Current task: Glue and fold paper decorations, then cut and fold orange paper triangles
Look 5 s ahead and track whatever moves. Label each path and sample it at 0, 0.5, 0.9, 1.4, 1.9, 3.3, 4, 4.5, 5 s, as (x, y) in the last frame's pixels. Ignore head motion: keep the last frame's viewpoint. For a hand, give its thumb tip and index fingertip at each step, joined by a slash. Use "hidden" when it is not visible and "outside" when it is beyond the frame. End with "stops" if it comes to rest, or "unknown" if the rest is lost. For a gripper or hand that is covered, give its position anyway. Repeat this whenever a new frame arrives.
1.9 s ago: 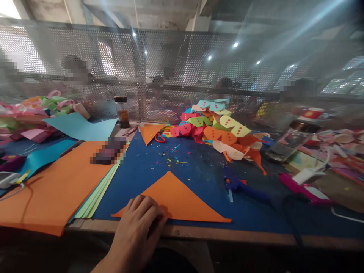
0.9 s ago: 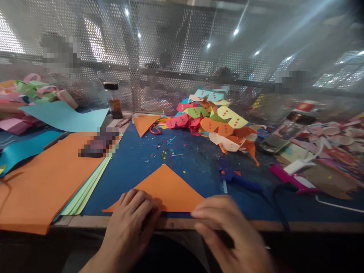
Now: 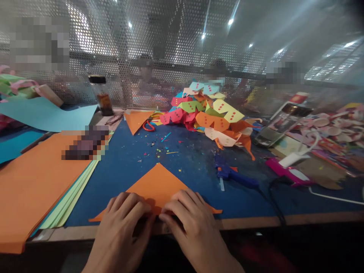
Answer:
left hand: (149, 211)/(150, 218) (149, 211)/(150, 218) (148, 208)/(149, 217) (149, 210)/(149, 215) (150, 208)/(148, 213) (153, 211)/(146, 215) (141, 212)/(136, 212) (131, 215)/(127, 211) (118, 213)/(115, 210)
right hand: (163, 209)/(165, 217) (163, 209)/(164, 217) (164, 211)/(164, 216) (165, 211)/(165, 217) (165, 211)/(165, 216) (184, 209)/(188, 213) (191, 206)/(196, 212) stops

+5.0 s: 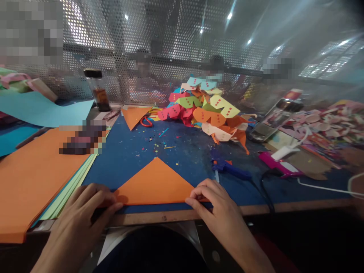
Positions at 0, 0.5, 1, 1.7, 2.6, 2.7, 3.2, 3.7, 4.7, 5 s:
left hand: (118, 204)/(115, 201) (117, 205)/(113, 201) (115, 205)/(110, 202) (109, 205)/(101, 202) (109, 202)/(98, 204) unknown
right hand: (188, 195)/(192, 201) (189, 195)/(192, 200) (189, 195)/(192, 201) (189, 195)/(193, 201) (195, 195)/(197, 201) (196, 194)/(198, 199) (207, 195)/(198, 193) (213, 201)/(198, 197) (179, 197)/(175, 198) (168, 197)/(171, 202)

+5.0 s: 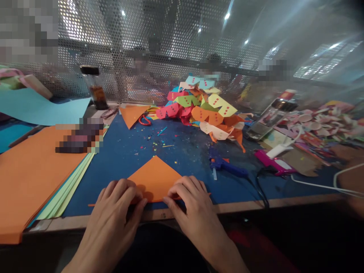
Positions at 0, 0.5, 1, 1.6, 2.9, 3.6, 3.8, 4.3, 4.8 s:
left hand: (143, 197)/(141, 202) (142, 196)/(139, 201) (147, 215)/(158, 204) (158, 218)/(161, 202) (153, 218)/(162, 200) (152, 220)/(161, 201) (154, 218)/(162, 201) (144, 203)/(147, 198) (142, 196)/(139, 199)
right hand: (167, 195)/(170, 199) (169, 196)/(171, 200) (169, 196)/(170, 199) (174, 197)/(173, 200) (192, 195)/(191, 197) (205, 196)/(202, 199) (201, 194)/(197, 195) (166, 196)/(169, 199) (165, 196)/(166, 200)

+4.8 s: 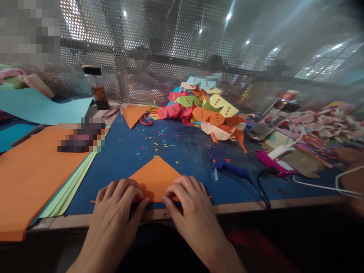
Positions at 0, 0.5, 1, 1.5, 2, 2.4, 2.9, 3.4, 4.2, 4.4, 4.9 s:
left hand: (144, 195)/(140, 199) (143, 194)/(142, 197) (136, 195)/(131, 198) (131, 195)/(125, 196) (121, 195)/(116, 197) (115, 194)/(113, 198) (108, 195)/(105, 200) (102, 195)/(102, 197) (141, 216)/(155, 207) (142, 216)/(154, 206) (141, 217)/(153, 203)
right hand: (166, 196)/(167, 199) (157, 194)/(157, 198) (159, 195)/(159, 198) (160, 194)/(159, 199) (160, 194)/(159, 198) (160, 193)/(160, 198) (160, 193)/(160, 199) (161, 193)/(160, 199) (156, 195)/(157, 199) (157, 194)/(157, 198) (173, 195)/(165, 195)

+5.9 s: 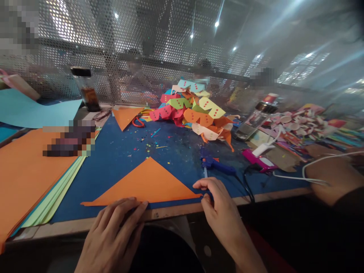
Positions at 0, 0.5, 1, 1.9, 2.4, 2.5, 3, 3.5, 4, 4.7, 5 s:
left hand: (135, 219)/(146, 203) (138, 215)/(148, 202) (140, 202)/(148, 200) (141, 200)/(147, 203) (144, 200)/(146, 204) (144, 199)/(147, 203) (144, 198)/(147, 202) (136, 201)/(141, 202) (132, 204)/(136, 205) (126, 197)/(123, 198) (122, 197)/(119, 196)
right hand: (210, 195)/(196, 189) (173, 199)/(172, 199) (172, 197)/(172, 199) (167, 198)/(168, 200) (167, 195)/(168, 199) (167, 193)/(169, 198) (164, 196)/(163, 195) (160, 200)/(160, 202) (162, 199)/(162, 203) (162, 197)/(163, 200) (165, 194)/(166, 200)

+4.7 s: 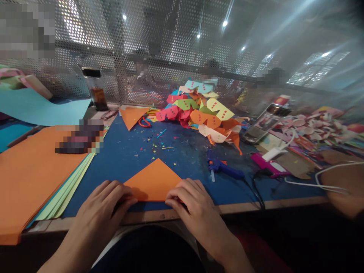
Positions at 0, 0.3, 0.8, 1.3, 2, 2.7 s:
left hand: (133, 197)/(130, 197) (129, 196)/(126, 195) (123, 195)/(122, 193) (120, 194)/(117, 191) (118, 198)/(111, 193) (116, 196)/(113, 191)
right hand: (168, 198)/(169, 202) (172, 196)/(173, 202) (179, 195)/(180, 201) (183, 194)/(185, 199) (186, 192)/(187, 198) (187, 191)/(188, 195)

